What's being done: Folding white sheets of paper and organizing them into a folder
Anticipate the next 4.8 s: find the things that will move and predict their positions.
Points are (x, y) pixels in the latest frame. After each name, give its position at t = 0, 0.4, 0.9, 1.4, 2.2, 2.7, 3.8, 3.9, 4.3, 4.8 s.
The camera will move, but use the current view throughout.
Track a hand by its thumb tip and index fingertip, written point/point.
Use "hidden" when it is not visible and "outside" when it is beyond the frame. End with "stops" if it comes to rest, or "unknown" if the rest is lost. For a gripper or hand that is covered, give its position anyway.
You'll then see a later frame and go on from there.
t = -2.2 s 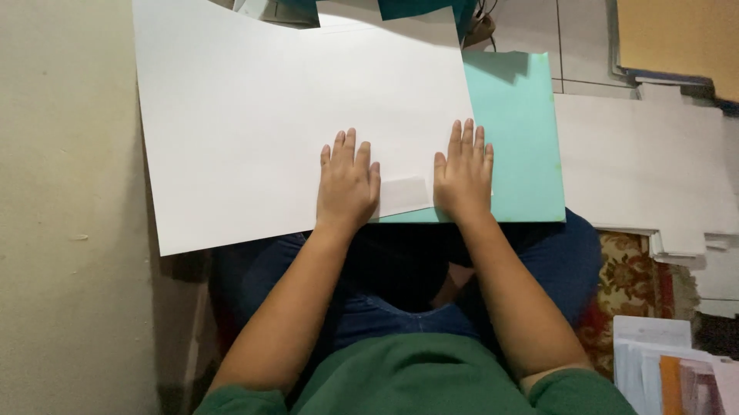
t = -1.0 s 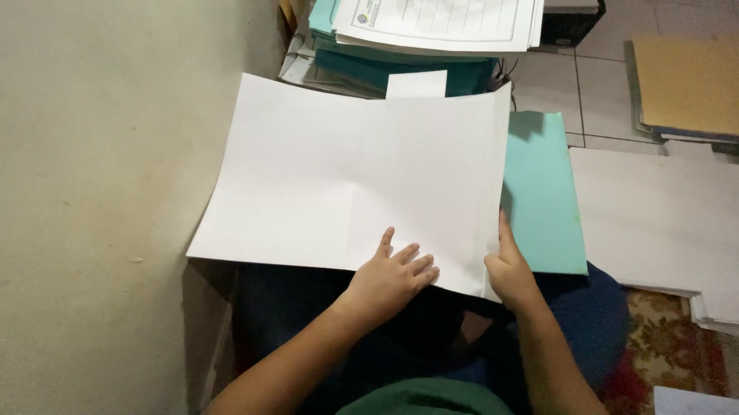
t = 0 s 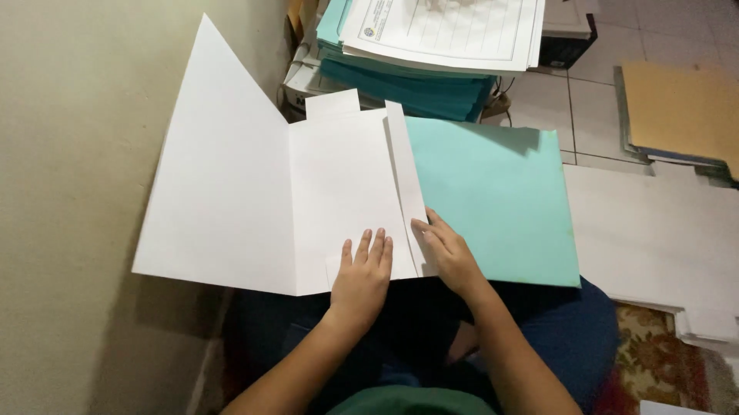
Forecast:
white paper folder with printed cover: (293, 198) (274, 204) stops
left hand: (380, 266)/(391, 241) (393, 271)/(405, 247) (392, 271)/(403, 250) (394, 226)/(387, 202) (412, 186)/(404, 159) (409, 200)/(395, 171) (397, 220)/(394, 190) (396, 220)/(394, 190) (401, 213)/(396, 182) (405, 183)/(399, 157)
right hand: (426, 234)/(414, 219) (421, 243)/(403, 217) (410, 253)/(408, 222) (402, 226)/(402, 197) (410, 247)/(414, 214) (407, 248)/(411, 215) (407, 200)/(398, 173) (401, 188)/(396, 162) (410, 251)/(408, 219) (414, 256)/(411, 224)

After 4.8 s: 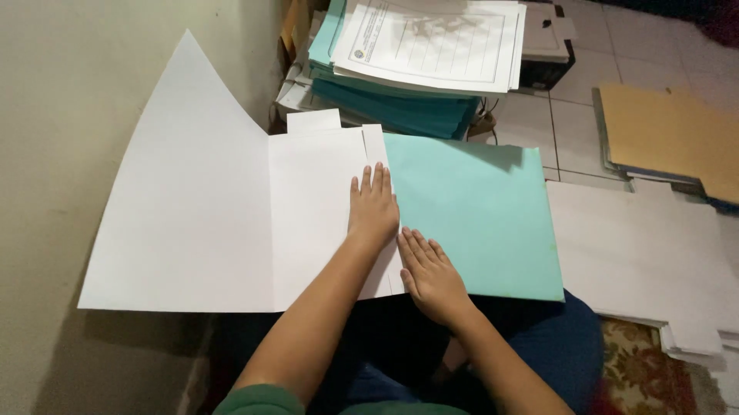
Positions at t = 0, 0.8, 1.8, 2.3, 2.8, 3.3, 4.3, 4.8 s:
white paper folder with printed cover: (263, 214) (265, 213) (266, 216) (263, 217) (285, 227) (284, 227) (288, 228) (421, 258)
left hand: (392, 198)/(386, 173) (389, 237)/(381, 209) (397, 253)/(389, 222) (409, 298)/(414, 256) (397, 329)/(414, 300) (399, 323)/(414, 296) (398, 326)/(415, 300) (376, 372)/(440, 357)
right hand: (401, 270)/(398, 238) (384, 193)/(383, 169) (397, 235)/(393, 208) (386, 189)/(383, 165) (418, 255)/(425, 223) (418, 205)/(426, 177) (415, 201)/(425, 172) (545, 204)/(525, 184)

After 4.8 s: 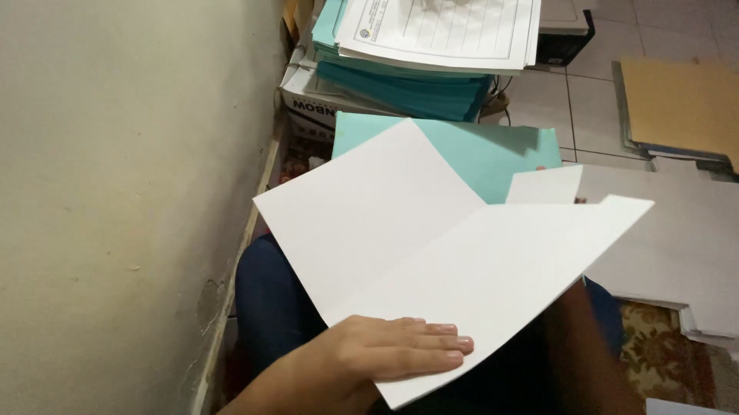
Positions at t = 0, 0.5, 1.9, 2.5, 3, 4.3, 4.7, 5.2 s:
white paper folder with printed cover: (433, 248) (454, 191) (430, 202) stops
left hand: (389, 366)/(455, 354) (352, 149)/(357, 144) (405, 201)/(398, 174) (401, 186)/(377, 159) (396, 184)/(381, 157) (385, 187)/(378, 160) (387, 187)/(376, 160) (401, 221)/(386, 192)
right hand: (564, 188)/(542, 167) (556, 194)/(553, 196) (409, 195)/(419, 174) (457, 166)/(489, 147) (413, 179)/(429, 155) (384, 171)/(391, 143) (435, 161)/(454, 137) (472, 178)/(496, 156)

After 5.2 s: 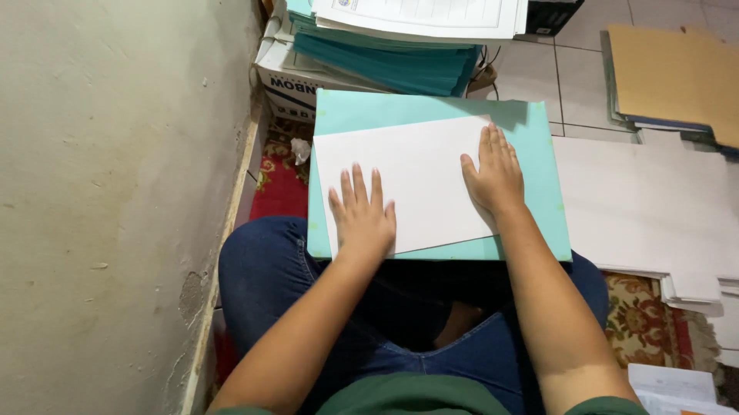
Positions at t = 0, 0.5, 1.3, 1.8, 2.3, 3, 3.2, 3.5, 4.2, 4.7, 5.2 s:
left hand: (390, 203)/(373, 173) (358, 162)/(326, 138) (400, 168)/(380, 137) (387, 184)/(356, 152) (396, 180)/(378, 147) (376, 180)/(369, 150) (379, 177)/(370, 149) (382, 177)/(371, 149) (389, 180)/(373, 150) (391, 179)/(375, 149) (385, 180)/(372, 150)
right hand: (461, 156)/(485, 132) (465, 155)/(486, 132) (465, 154)/(488, 132) (474, 200)/(517, 188) (415, 139)/(452, 118) (393, 199)/(398, 167) (382, 164)/(392, 137) (398, 144)/(409, 120) (470, 188)/(497, 163) (403, 160)/(424, 129) (429, 143)/(453, 116)

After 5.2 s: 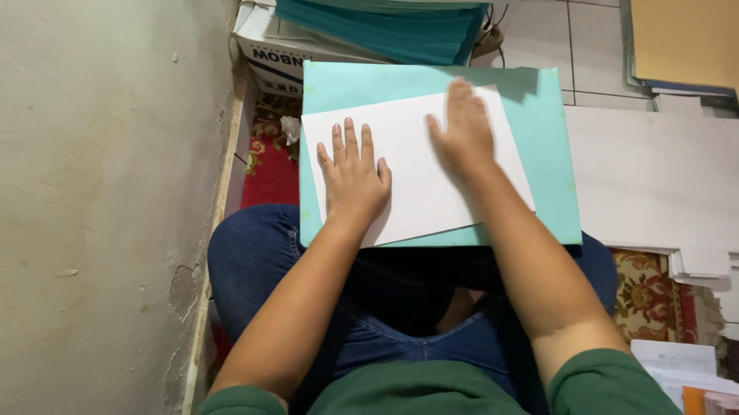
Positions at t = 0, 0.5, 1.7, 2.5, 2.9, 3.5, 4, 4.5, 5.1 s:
white paper folder with printed cover: (416, 166) (414, 168) (416, 168) (416, 167) (418, 167) (414, 164) (414, 166) (418, 176) (419, 182)
left hand: (380, 162)/(366, 128) (384, 159)/(364, 126) (364, 102)/(354, 76) (371, 226)/(335, 191) (389, 196)/(334, 159) (406, 136)/(382, 103) (391, 134)/(353, 107) (379, 226)/(345, 188) (397, 169)/(374, 130)
right hand: (428, 118)/(454, 87) (482, 175)/(504, 142) (387, 136)/(396, 103) (487, 182)/(510, 151) (482, 170)/(506, 139) (422, 126)/(448, 90) (417, 115)/(441, 86) (471, 170)/(511, 144) (407, 192)/(429, 152)

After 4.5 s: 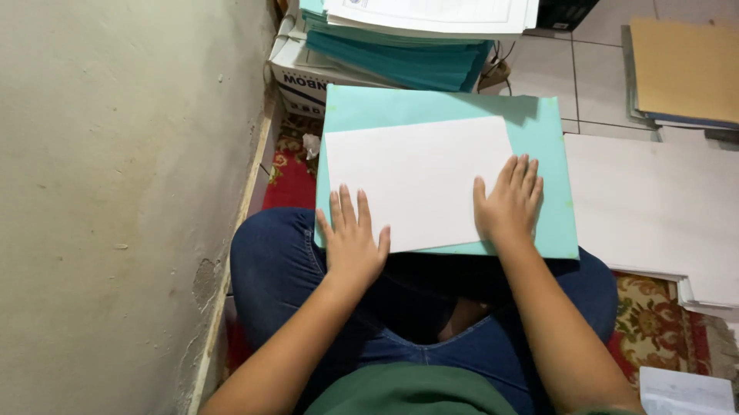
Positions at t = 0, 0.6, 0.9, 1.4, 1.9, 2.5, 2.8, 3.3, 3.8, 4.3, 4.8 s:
white paper folder with printed cover: (425, 184) (426, 190) (423, 188) (427, 195) (428, 189) (407, 91) (411, 135) (436, 146) (454, 67) outside (452, 2)
left hand: (388, 229)/(358, 193) (406, 178)/(386, 142) (392, 157)/(383, 129) (428, 219)/(422, 177) (429, 242)/(447, 214) (402, 166)/(413, 192) (426, 181)/(434, 187) (446, 193)/(449, 217) (397, 147)/(411, 141) (416, 164)/(417, 138) (418, 169)/(422, 144)
right hand: (474, 181)/(512, 160) (415, 199)/(436, 165) (403, 161)/(411, 132) (491, 196)/(516, 175) (553, 189)/(546, 178) (487, 211)/(481, 219) (482, 195)/(450, 193) (470, 196)/(472, 197) (486, 140)/(483, 145) (485, 6)/(476, 21) (479, 5)/(474, 24)

